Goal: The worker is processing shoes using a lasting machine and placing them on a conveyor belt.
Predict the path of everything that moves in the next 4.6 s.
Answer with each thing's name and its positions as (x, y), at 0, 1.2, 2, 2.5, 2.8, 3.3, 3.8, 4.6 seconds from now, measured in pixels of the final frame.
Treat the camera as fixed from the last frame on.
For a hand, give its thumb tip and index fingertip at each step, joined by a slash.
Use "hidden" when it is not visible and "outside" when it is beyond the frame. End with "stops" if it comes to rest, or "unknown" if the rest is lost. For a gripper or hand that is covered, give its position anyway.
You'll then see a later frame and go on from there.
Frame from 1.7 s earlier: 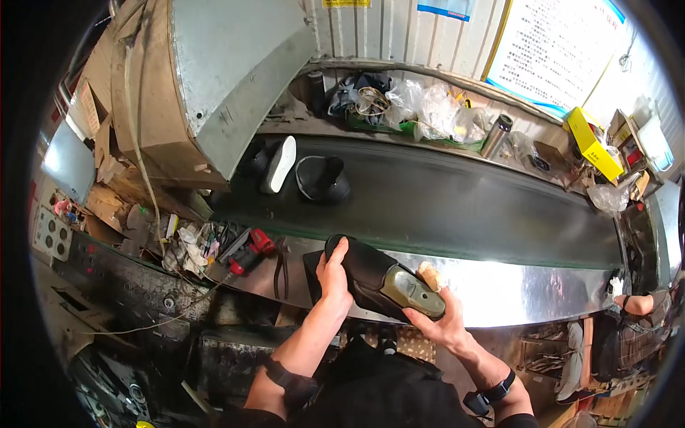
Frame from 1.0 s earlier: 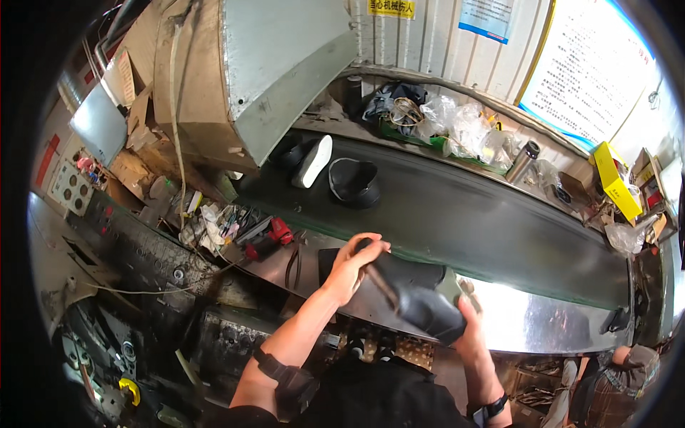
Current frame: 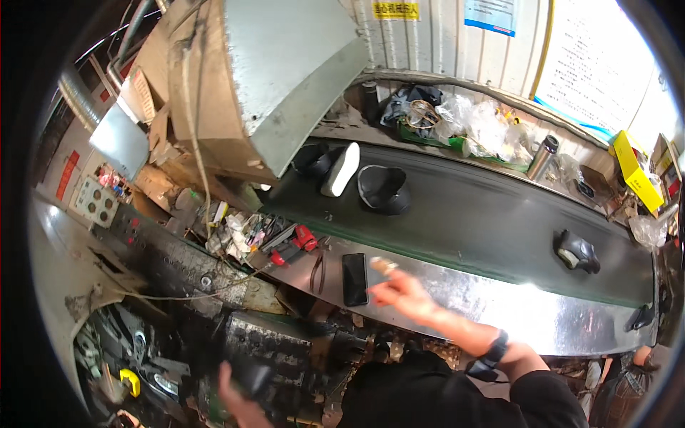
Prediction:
black leather shoe on a green last: (248, 380) (439, 289) (555, 262) stops
black leather shoe upper: (383, 189) (383, 189) (383, 189) (443, 270) (463, 298) (476, 292) (460, 309) (431, 314)
green shoe last with white insole: (341, 169) (341, 169) (341, 169) (341, 169) (364, 170) (409, 263) (430, 317) (437, 353)
left hand: (225, 365)/(228, 357) (389, 272)/(393, 276) (310, 326)/(308, 325) (358, 224)/(351, 211) (364, 207)/(352, 185) (407, 308)/(421, 300) (412, 254)/(431, 270) (420, 282)/(411, 287)
right hand: (376, 292)/(376, 270) (472, 293)/(480, 275) (433, 204)/(449, 202) (479, 310)/(482, 302) (489, 352)/(490, 347) (502, 329)/(490, 322) (472, 344)/(478, 335) (431, 366)/(451, 343)

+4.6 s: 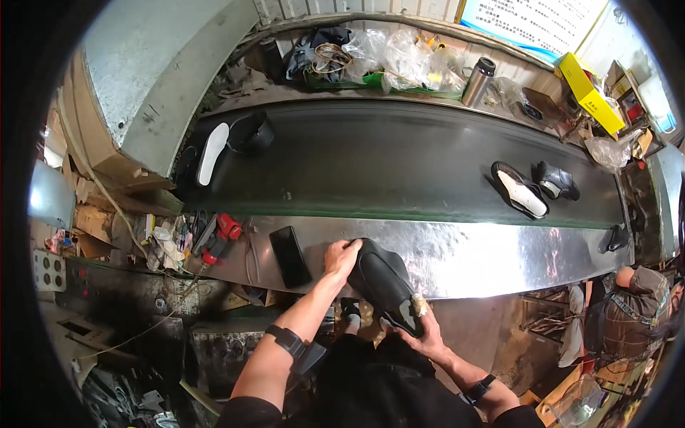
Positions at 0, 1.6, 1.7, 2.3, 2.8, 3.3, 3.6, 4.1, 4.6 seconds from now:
black leather shoe upper: (381, 278) outside outside outside stops
green shoe last with white insole: (402, 315) outside outside outside outside outside stops
left hand: (363, 241)/(355, 248) outside outside outside outside outside outside outside outside
right hand: (400, 331)/(415, 301) outside/(185, 422) outside/(184, 421) (183, 419)/(178, 407) (183, 415)/(177, 398) (177, 414)/(177, 401) (190, 391)/(190, 371) (234, 344)/(233, 310) (253, 313)/(247, 283)

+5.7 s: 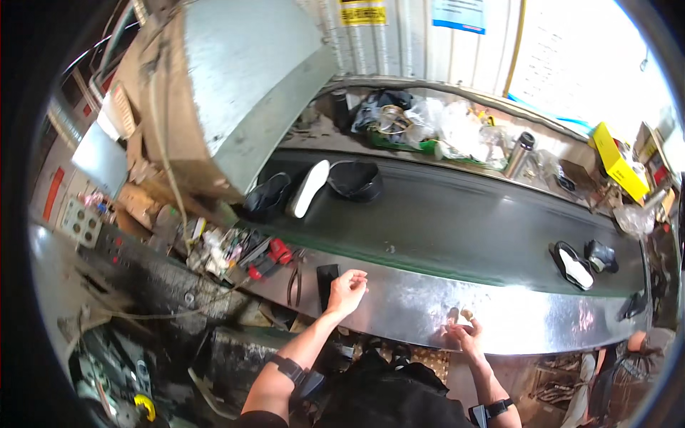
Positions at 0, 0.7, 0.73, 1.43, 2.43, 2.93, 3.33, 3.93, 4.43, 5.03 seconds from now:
green shoe last with white insole: outside outside outside outside outside outside outside outside (166, 417) hidden
black leather shoe upper: (354, 180) (417, 255) (425, 264) (445, 289) (395, 296) (405, 323) (405, 324) (316, 352) (207, 409) (177, 416)
green shoe last with white insole: (309, 188) (309, 188) (309, 188) (344, 212) (409, 331) (420, 357) (424, 357) (350, 398) outside outside
left hand: (363, 282)/(363, 272) (381, 224)/(388, 202) (374, 220)/(379, 196) (334, 238)/(343, 219) (381, 259)/(382, 263) (390, 284)/(384, 289) (401, 292)/(386, 292) (280, 323)/(273, 324) (174, 398)/(155, 413) outside/(180, 427)
right hand: (455, 328)/(461, 316) (444, 295)/(458, 293) (441, 292)/(455, 291) (470, 316)/(463, 309) (405, 356)/(408, 342) (416, 373)/(431, 347) (417, 373)/(431, 342) (326, 345)/(323, 328) (204, 406)/(205, 385) (174, 406)/(177, 393)

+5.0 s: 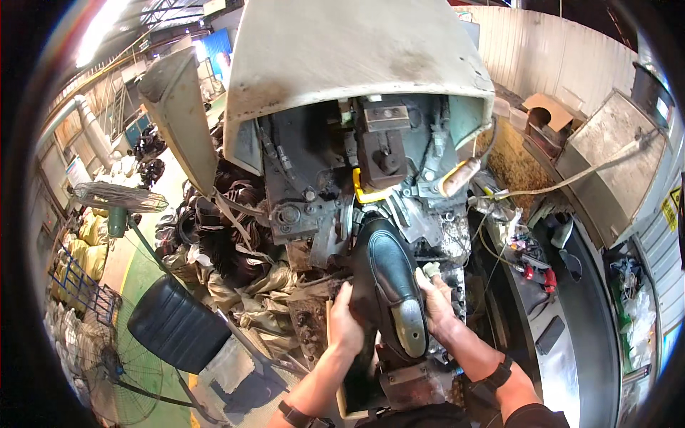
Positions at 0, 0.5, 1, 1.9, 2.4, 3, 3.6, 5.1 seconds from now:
black leather shoe upper: hidden hidden hidden hidden hidden (293, 391) (487, 351) outside
green shoe last with white insole: hidden hidden hidden hidden hidden (246, 354) (503, 401) outside
black leather shoe upper: (383, 273) (377, 250) (377, 249) (380, 244) stops
green shoe last with white insole: (410, 326) (395, 302) (393, 305) (391, 298) stops
black leather shoe upper: (569, 264) (569, 264) (569, 264) (569, 264) (569, 264) (569, 264) (569, 264) (592, 314)
left hand: (350, 286)/(363, 279) (357, 271)/(366, 271) (358, 273)/(367, 273) (298, 308)/(296, 307) (366, 334)/(356, 323) (286, 353)/(283, 345) (488, 329)/(482, 312) (583, 337)/(583, 337)
right hand: (419, 270)/(422, 263) (406, 259)/(411, 254) (407, 261)/(413, 254) (451, 275)/(456, 269) (480, 292)/(496, 284) (446, 339)/(450, 316) (462, 409)/(508, 370) (565, 400)/(569, 401)

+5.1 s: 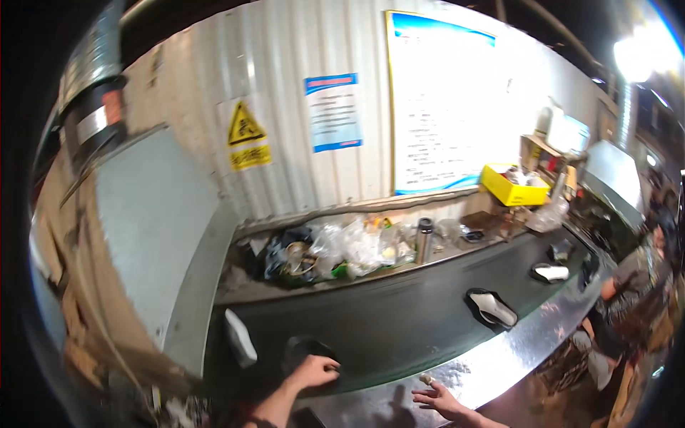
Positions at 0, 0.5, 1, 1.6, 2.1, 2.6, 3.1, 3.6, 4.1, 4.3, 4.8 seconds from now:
black leather shoe upper: (308, 358) (406, 389) (414, 383) (404, 409) (376, 404) (398, 419) outside outside hidden hidden hidden
green shoe last with white insole: (240, 337) (238, 340) (323, 378) (376, 415) (401, 427) outside outside outside hidden hidden hidden
left hand: (337, 373)/(337, 367) (254, 358)/(230, 354) (333, 403)/(340, 387) (346, 384)/(366, 387) (345, 381)/(343, 385) (389, 400)/(361, 399) (365, 410)/(352, 412) outside unknown
right hand: (420, 396)/(424, 377) (437, 403)/(437, 393) (448, 389)/(441, 386) (444, 420)/(445, 414) outside/(409, 418) outside/(432, 427) (414, 421)/(413, 411) outside unknown

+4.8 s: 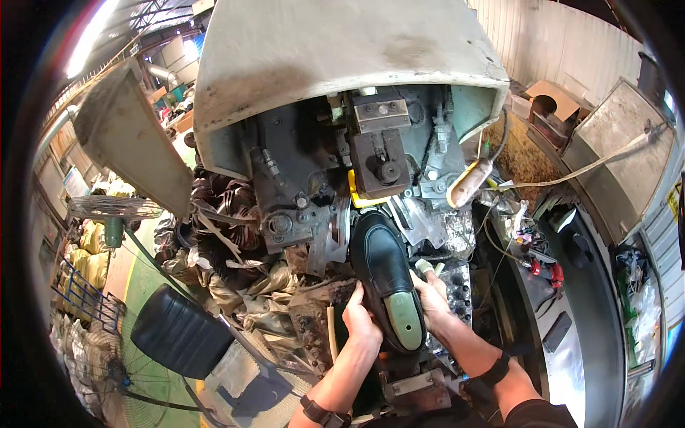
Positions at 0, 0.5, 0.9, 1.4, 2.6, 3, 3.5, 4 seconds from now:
black leather shoe upper: hidden hidden hidden hidden hidden (378, 392) (373, 364) (546, 351)
green shoe last with white insole: hidden hidden hidden hidden hidden hidden (424, 419) (552, 400)
left hand: (359, 282)/(369, 278) (361, 282)/(372, 277) (357, 280)/(366, 285) (357, 280)/(367, 278) (388, 347)/(374, 339) (382, 381)/(377, 360) (359, 341)/(351, 322) (548, 321)/(540, 313)
right hand: (408, 272)/(416, 262) (408, 269)/(417, 259) (407, 267)/(416, 257) (408, 265)/(407, 260) (493, 295)/(499, 288) (488, 288)/(490, 280) (412, 409)/(426, 365) (509, 410)/(556, 379)

